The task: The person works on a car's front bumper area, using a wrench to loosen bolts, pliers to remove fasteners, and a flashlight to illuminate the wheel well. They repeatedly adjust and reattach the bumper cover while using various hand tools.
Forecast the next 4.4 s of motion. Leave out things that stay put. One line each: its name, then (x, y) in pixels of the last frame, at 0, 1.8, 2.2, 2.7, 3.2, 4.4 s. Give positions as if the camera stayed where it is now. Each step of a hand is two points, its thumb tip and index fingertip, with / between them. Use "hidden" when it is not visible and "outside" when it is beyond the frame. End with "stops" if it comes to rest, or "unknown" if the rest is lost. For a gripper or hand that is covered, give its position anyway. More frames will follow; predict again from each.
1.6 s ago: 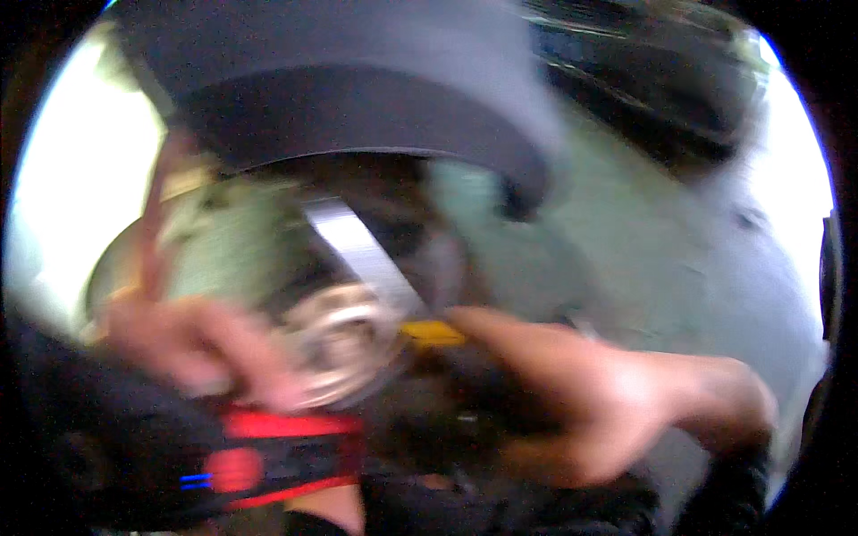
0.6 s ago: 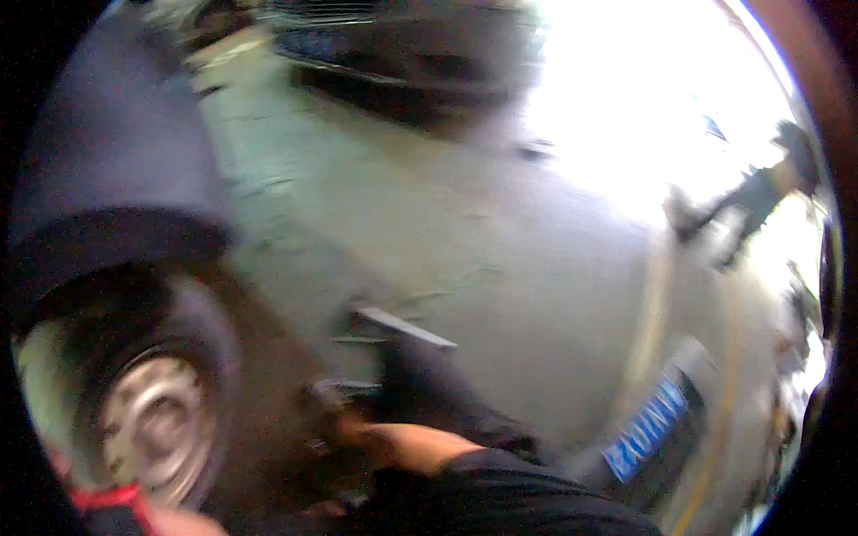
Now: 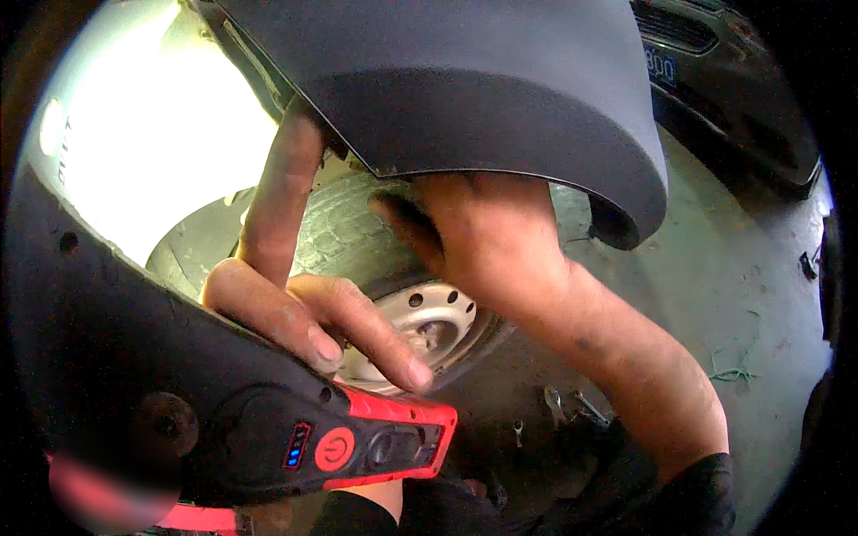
pliers with black and yellow handles: (556, 409) (558, 417) (555, 423) (550, 333) (434, 318) (434, 316)
black and red work light: (188, 395) (347, 469) (289, 484) (224, 498) (229, 528) (212, 485)
left hand: (281, 356)/(297, 347) (233, 354)/(312, 311) (250, 436)/(361, 387) (231, 469)/(395, 418) (232, 505)/(334, 467) (330, 467)/(291, 392)
right hand: (402, 205)/(402, 158) (558, 447)/(561, 440) (548, 446)/(551, 440) (565, 427)/(562, 371) (495, 451)/(424, 330) (489, 424)/(453, 292)

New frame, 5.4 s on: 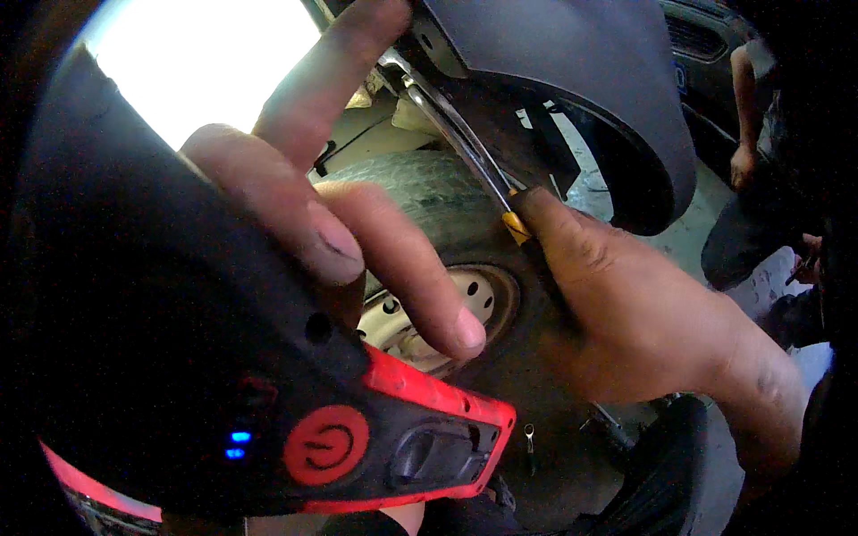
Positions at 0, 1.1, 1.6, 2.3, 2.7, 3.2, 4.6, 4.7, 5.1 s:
pliers with black and yellow handles: (507, 208) (545, 213) (559, 233) (523, 270) (520, 288) (521, 270) (517, 228) (520, 225) (517, 232)
black and red work light: (188, 348) (362, 261) (401, 327) (314, 356) (336, 394) (344, 356) (355, 307) (352, 307) (348, 310)
left hand: (404, 333)/(357, 198) (523, 297)/(467, 204) (543, 317)/(482, 229) (432, 360)/(401, 290) (441, 395)/(407, 329) (424, 372)/(401, 317) (443, 316)/(430, 276) (441, 317)/(428, 277) (443, 319)/(422, 273)
right hand: (560, 316)/(521, 209) (580, 306)/(543, 195) (596, 322)/(557, 240) (534, 384)/(513, 246) (533, 399)/(520, 253) (541, 359)/(526, 255) (550, 325)/(498, 241) (547, 330)/(496, 248) (553, 341)/(508, 261)

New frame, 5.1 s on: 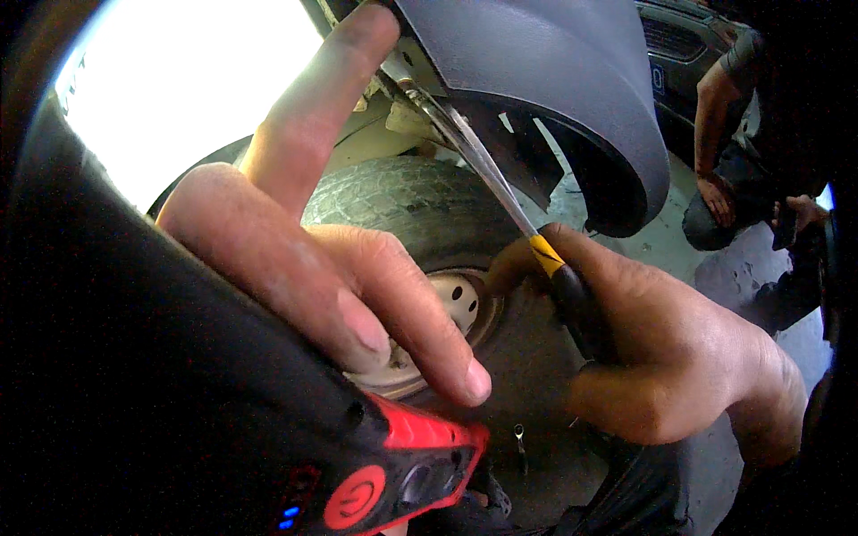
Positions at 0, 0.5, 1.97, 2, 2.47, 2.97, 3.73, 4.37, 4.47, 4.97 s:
pliers with black and yellow handles: (523, 225) (522, 231) (536, 133) (540, 133) (561, 108) (545, 126) (538, 114) (544, 108) (546, 104) (553, 102)
black and red work light: (188, 402) (172, 440) (410, 339) (417, 333) (343, 226) (310, 157) (299, 158) (307, 161) (305, 162) (296, 164)
left hand: (409, 417)/(360, 306) (408, 482)/(335, 347) (472, 394)/(485, 338) (472, 389)/(484, 332) (337, 292)/(344, 245) (304, 183)/(285, 152) (314, 188)/(272, 139) (307, 141)/(300, 163) (293, 144)/(292, 149) (297, 151)/(290, 140)
right hand: (576, 376)/(511, 266) (566, 357)/(520, 268) (583, 241)/(530, 151) (585, 236)/(528, 146) (598, 195)/(544, 125) (576, 195)/(529, 124) (576, 201)/(529, 134) (576, 200)/(537, 140) (577, 198)/(538, 138) (583, 201)/(541, 133)

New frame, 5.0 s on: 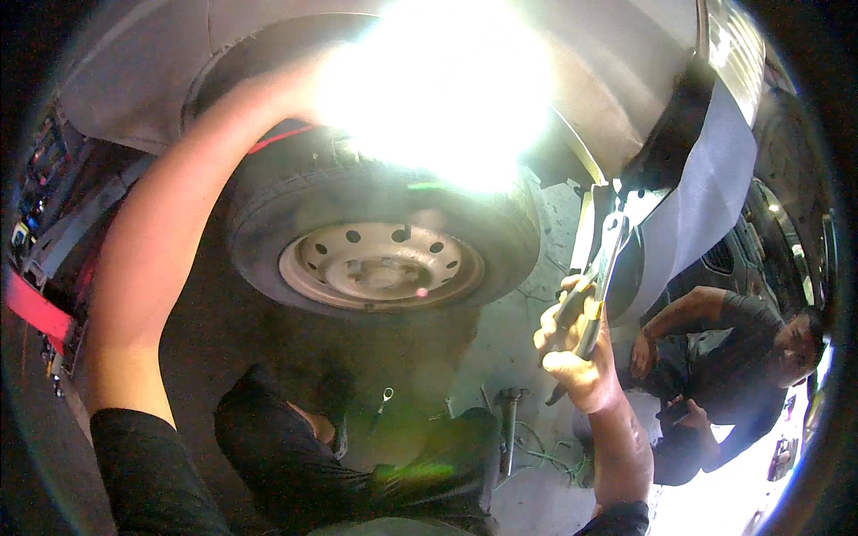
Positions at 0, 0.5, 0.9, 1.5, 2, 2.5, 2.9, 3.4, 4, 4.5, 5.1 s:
pliers with black and yellow handles: (597, 279) (599, 285) (576, 298) (595, 288) (609, 278) (615, 287) (608, 306) (655, 309) (673, 294) (666, 294) (660, 300)
black and red work light: (362, 107) hidden hidden hidden hidden (329, 140) stops
small silver combination wrench: (449, 407) (449, 407) (449, 407) (449, 407) (467, 368) (508, 262) (552, 213) (572, 106) (605, 87) (605, 130) (620, 153)
left hand: (374, 97)/(375, 76) (399, 358)/(397, 346) (394, 415)/(377, 397) (416, 401)/(412, 394) (455, 407)/(448, 408) (544, 272)/(546, 262) (617, 215)/(610, 179) (606, 141)/(600, 118) (638, 74)/(610, 60) (662, 111)/(635, 99) (656, 143)/(639, 126)
right hand: (548, 359)/(566, 283) (558, 348)/(565, 268) (550, 357)/(563, 269) (555, 364)/(576, 272) (542, 360)/(571, 284) (562, 359)/(605, 306) (557, 366)/(602, 284) (583, 419)/(637, 309) (590, 441)/(647, 363) (618, 409)/(659, 344) (597, 422)/(641, 362)

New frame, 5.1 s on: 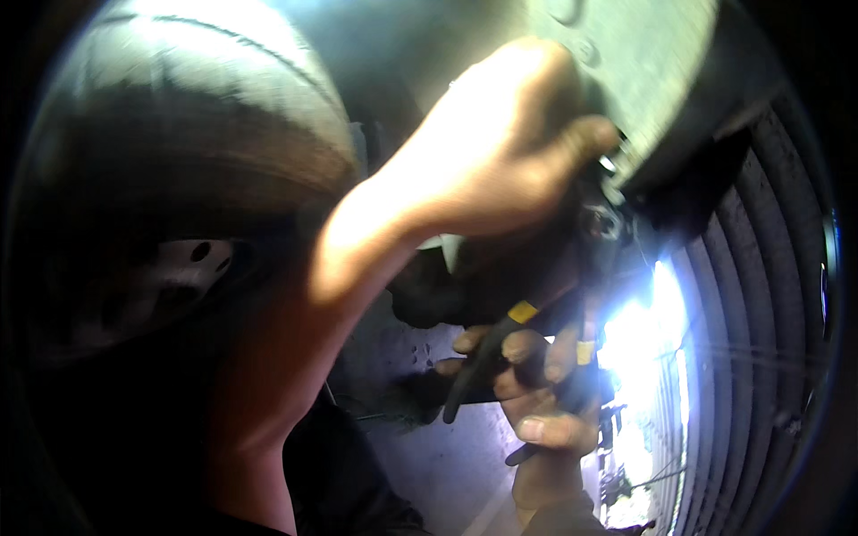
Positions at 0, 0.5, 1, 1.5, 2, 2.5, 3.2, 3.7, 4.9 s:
pliers with black and yellow handles: (570, 301) (552, 304) (481, 386) (498, 395) (474, 382) (468, 369) (481, 378) (533, 373) (518, 305)
small silver combination wrench: (606, 154) hidden hidden hidden hidden hidden hidden (550, 197) (556, 117)
left hand: (597, 132)/(566, 99) (567, 164)/(554, 119) (522, 274)/(516, 199) (541, 270)/(508, 207) (492, 219)/(470, 177) (478, 201)/(444, 190) (468, 248)/(448, 246) (536, 216)/(494, 172) (542, 77)/(511, 95)
right hand: (537, 440)/(559, 368) (556, 442)/(547, 317) (461, 496)/(459, 424) (463, 512)/(457, 391) (440, 501)/(418, 386) (428, 485)/(411, 378) (431, 472)/(455, 370) outside/(520, 486) (420, 502)/(427, 411)

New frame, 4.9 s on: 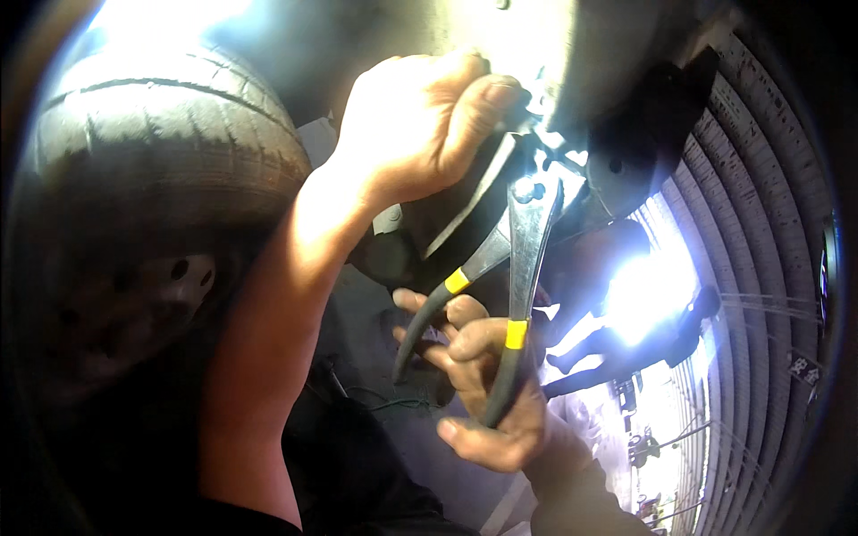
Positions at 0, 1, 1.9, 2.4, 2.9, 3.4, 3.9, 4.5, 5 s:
pliers with black and yellow handles: (509, 261) (471, 304) (483, 304) (461, 303) (459, 307) (470, 295) (443, 320) (344, 408) (337, 434)
left hand: (504, 87)/(484, 98) (462, 150)/(434, 160) (458, 152)/(432, 165) (449, 158)/(447, 145) (453, 171)/(438, 165) (462, 177)/(457, 154) (428, 165)/(424, 124) (373, 172)/(394, 152) (319, 232)/(317, 184)
right hand: (456, 434)/(451, 348) (454, 454)/(441, 387) (454, 435)/(460, 359) (435, 422)/(438, 363) (422, 410)/(433, 367) (448, 403)/(452, 363) (443, 431)/(432, 385) (361, 470)/(342, 427) (345, 484)/(333, 452)

